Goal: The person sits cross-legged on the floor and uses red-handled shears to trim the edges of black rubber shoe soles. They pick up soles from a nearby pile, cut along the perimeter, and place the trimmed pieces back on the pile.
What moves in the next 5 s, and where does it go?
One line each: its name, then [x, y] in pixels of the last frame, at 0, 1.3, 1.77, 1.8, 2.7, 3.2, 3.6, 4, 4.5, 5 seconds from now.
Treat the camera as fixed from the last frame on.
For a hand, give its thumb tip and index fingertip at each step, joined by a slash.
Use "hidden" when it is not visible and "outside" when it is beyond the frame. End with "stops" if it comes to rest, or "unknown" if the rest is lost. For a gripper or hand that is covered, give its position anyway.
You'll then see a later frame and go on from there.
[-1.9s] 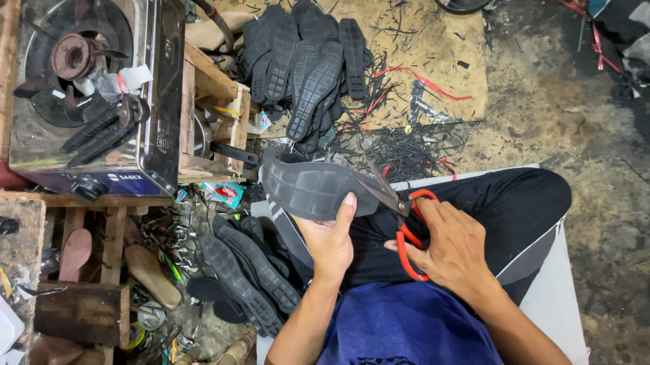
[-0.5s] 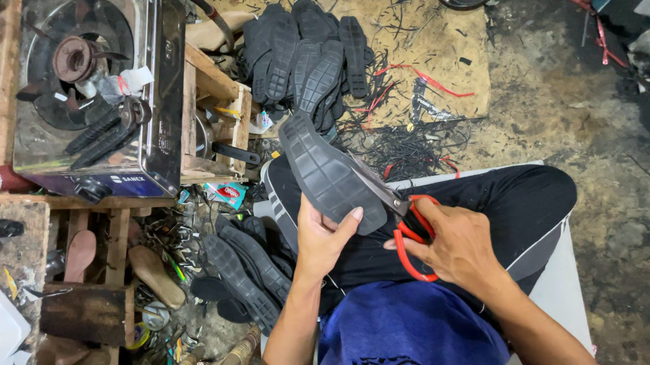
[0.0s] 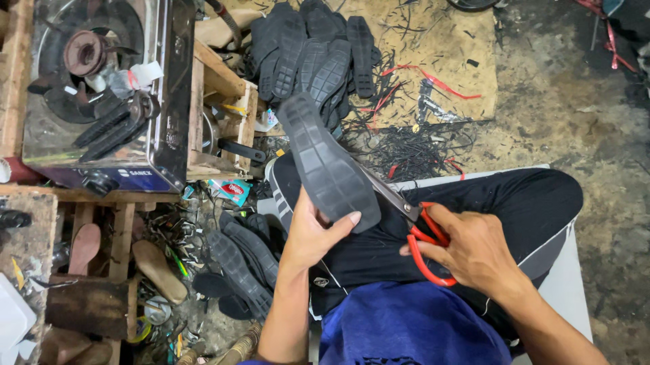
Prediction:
red-handled shears: [413, 216] [413, 217] [428, 219] [427, 219] [421, 212] [415, 211] [403, 211] [406, 213] [407, 210] [427, 222]
black rubber shoe sole: [325, 164] [361, 205] [351, 195] [350, 194] [338, 193] [344, 200] [368, 219] [357, 222] [348, 224] [332, 237]
left hand: [353, 213]/[333, 168] [342, 195]/[346, 177] [339, 194]/[325, 167] [337, 192]/[323, 167] [325, 193]/[311, 170] [326, 189]/[324, 175] [356, 201]/[356, 189] [351, 199]/[351, 182] [352, 202]/[353, 179] [349, 221]/[358, 199]
right hand: [406, 250]/[428, 214] [410, 246]/[432, 215] [425, 253]/[443, 213] [424, 255]/[443, 213] [418, 248]/[444, 211] [410, 247]/[434, 211] [398, 244]/[422, 212] [402, 248]/[426, 215] [402, 244]/[428, 211] [440, 254]/[450, 215]

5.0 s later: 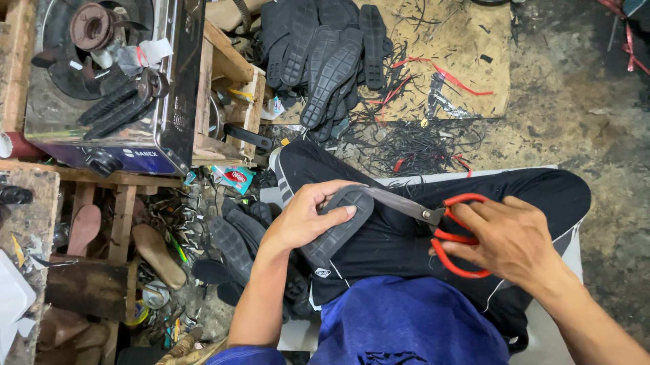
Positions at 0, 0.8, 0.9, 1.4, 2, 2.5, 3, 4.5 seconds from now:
red-handled shears: [432, 217] [439, 210] [432, 213] [431, 228] [427, 223] [443, 202] [414, 211] [409, 218]
black rubber shoe sole: [335, 227] [342, 212] [344, 214] [339, 223] [343, 216] [332, 171] [317, 172] [314, 161]
left hand: [354, 211]/[364, 190] [353, 199]/[360, 183] [355, 201]/[361, 185] [354, 212]/[363, 192] [357, 202]/[363, 185] [310, 154]/[298, 139] [337, 174]/[305, 142] [345, 190]/[328, 156]
right hand: [444, 249]/[455, 211] [434, 243]/[459, 209] [431, 248]/[455, 213] [433, 266]/[448, 236] [423, 259]/[442, 225] [439, 233]/[449, 221] [401, 244]/[426, 211] [402, 256]/[425, 213]

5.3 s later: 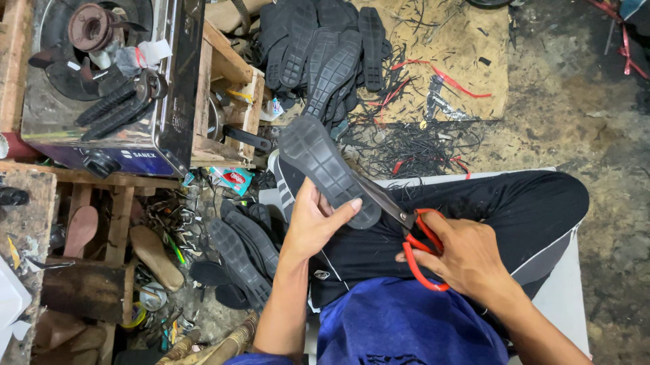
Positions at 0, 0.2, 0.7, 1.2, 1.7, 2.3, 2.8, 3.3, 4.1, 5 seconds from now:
red-handled shears: [407, 221] [408, 221] [424, 225] [408, 211] [452, 191] [499, 165] [475, 185] [477, 179] [464, 186] [425, 200]
black rubber shoe sole: [325, 170] [328, 170] [313, 166] [337, 173] [322, 182] [275, 253] hidden hidden hidden hidden
black rubber shoe sole: [333, 77] [333, 77] [333, 77] [333, 77] [333, 77] [333, 77] [333, 77] [319, 73] [367, 142] [352, 195]
left hand: [358, 204]/[343, 165] [360, 205]/[344, 165] [345, 190]/[327, 160] [382, 212]/[364, 178] [327, 188]/[309, 163] [315, 227]/[291, 211] [348, 72]/[335, 58] [357, 83]/[339, 65] [375, 131]/[365, 115] [340, 179]/[338, 166]
right hand: [403, 257]/[423, 218] [402, 256]/[420, 220] [416, 262]/[430, 218] [404, 246]/[426, 209] [450, 217]/[450, 214] [488, 176]/[490, 182] [464, 192]/[485, 178] [462, 183]/[486, 169] [454, 197]/[473, 178] [415, 212]/[432, 202]

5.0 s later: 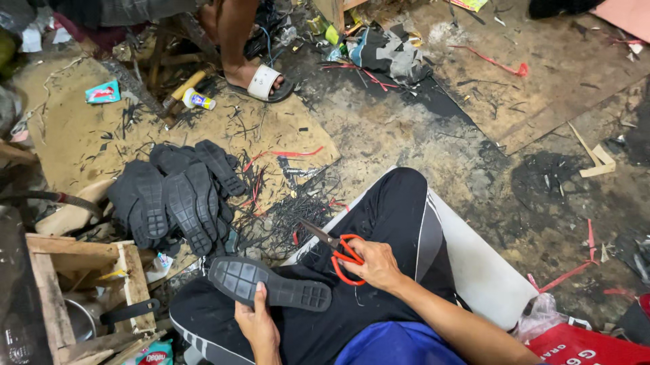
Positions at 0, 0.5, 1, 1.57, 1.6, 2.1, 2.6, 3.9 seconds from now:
red-handled shears: [334, 244] [343, 267] [336, 292] [345, 284] [343, 285] [337, 282] [336, 288] [331, 288]
black rubber shoe sole: [270, 287] [257, 304] [244, 310] [265, 304] [266, 304] [266, 306] [266, 308] [286, 323]
left hand: [258, 279]/[251, 269] [253, 309]/[233, 296] [237, 317]/[220, 304] [267, 304]/[240, 291] [269, 303]/[243, 290] [281, 305]/[256, 293] [278, 305]/[255, 292] [281, 310]/[267, 290]
right hand: [335, 259]/[341, 242] [335, 288]/[355, 285] [342, 326]/[355, 299] [360, 316]/[354, 272] [359, 315]/[354, 272] [348, 314]/[348, 271] [348, 320]/[352, 282] [344, 323]/[344, 281]

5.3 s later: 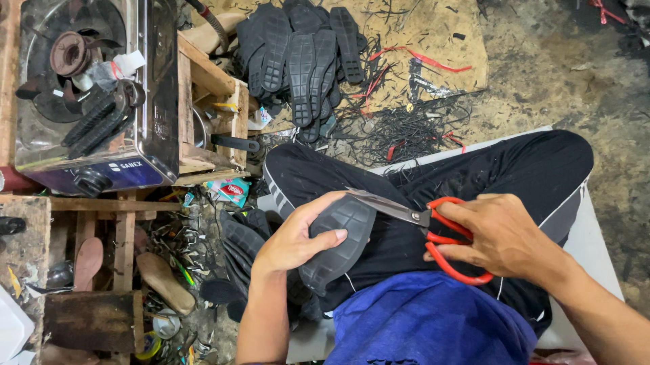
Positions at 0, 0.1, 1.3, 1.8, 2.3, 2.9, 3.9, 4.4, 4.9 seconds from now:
red-handled shears: [421, 219] [421, 220] [423, 218] [403, 209] [407, 220] [412, 223] [401, 223] [399, 219] [418, 205]
black rubber shoe sole: [337, 241] [337, 243] [319, 185] [313, 196] [306, 189] [307, 190] [314, 189] [316, 188] [321, 195]
left hand: [344, 235]/[352, 194] [345, 237]/[354, 199] [337, 197]/[312, 175] [344, 206]/[307, 186] [337, 207]/[315, 187] [337, 208]/[313, 184] [346, 205]/[324, 181] [352, 213]/[331, 180] [340, 209]/[323, 177]
right hand: [432, 256]/[443, 217] [435, 256]/[442, 213] [417, 252]/[430, 228] [393, 245]/[420, 207] [409, 258]/[426, 222] [408, 263]/[419, 218] [399, 261]/[414, 216] [399, 254]/[417, 219] [408, 239]/[416, 226]

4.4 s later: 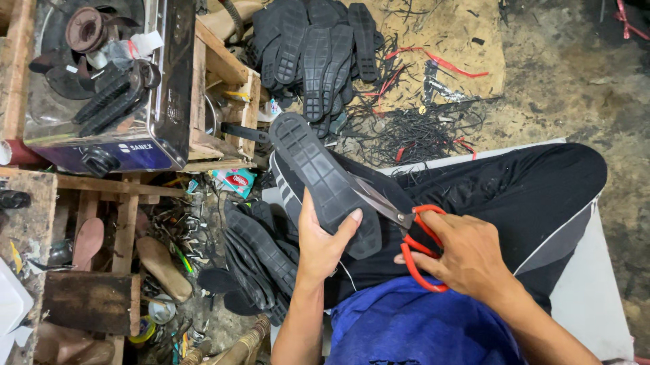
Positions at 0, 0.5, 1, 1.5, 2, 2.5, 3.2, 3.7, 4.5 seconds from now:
red-handled shears: [405, 221] [424, 208] [440, 204] [415, 219] [398, 208] [415, 218] [420, 224] [428, 221] [412, 222]
black rubber shoe sole: [324, 185] [329, 192] [356, 205] [350, 205] [361, 220] [331, 233] [324, 238] [321, 243] [294, 184]
left hand: [359, 212]/[340, 177] [347, 207]/[332, 174] [313, 182]/[307, 160] [333, 189]/[327, 173] [355, 203]/[349, 185] [341, 213]/[346, 185] [342, 230]/[355, 204] [342, 230]/[347, 218] [352, 200]/[298, 167]
right hand: [403, 257]/[423, 223] [412, 242]/[421, 229] [413, 246]/[416, 224] [408, 253]/[427, 230] [387, 248]/[413, 209] [419, 253]/[441, 220] [428, 260]/[440, 214] [439, 251]/[449, 214] [402, 257]/[425, 218]

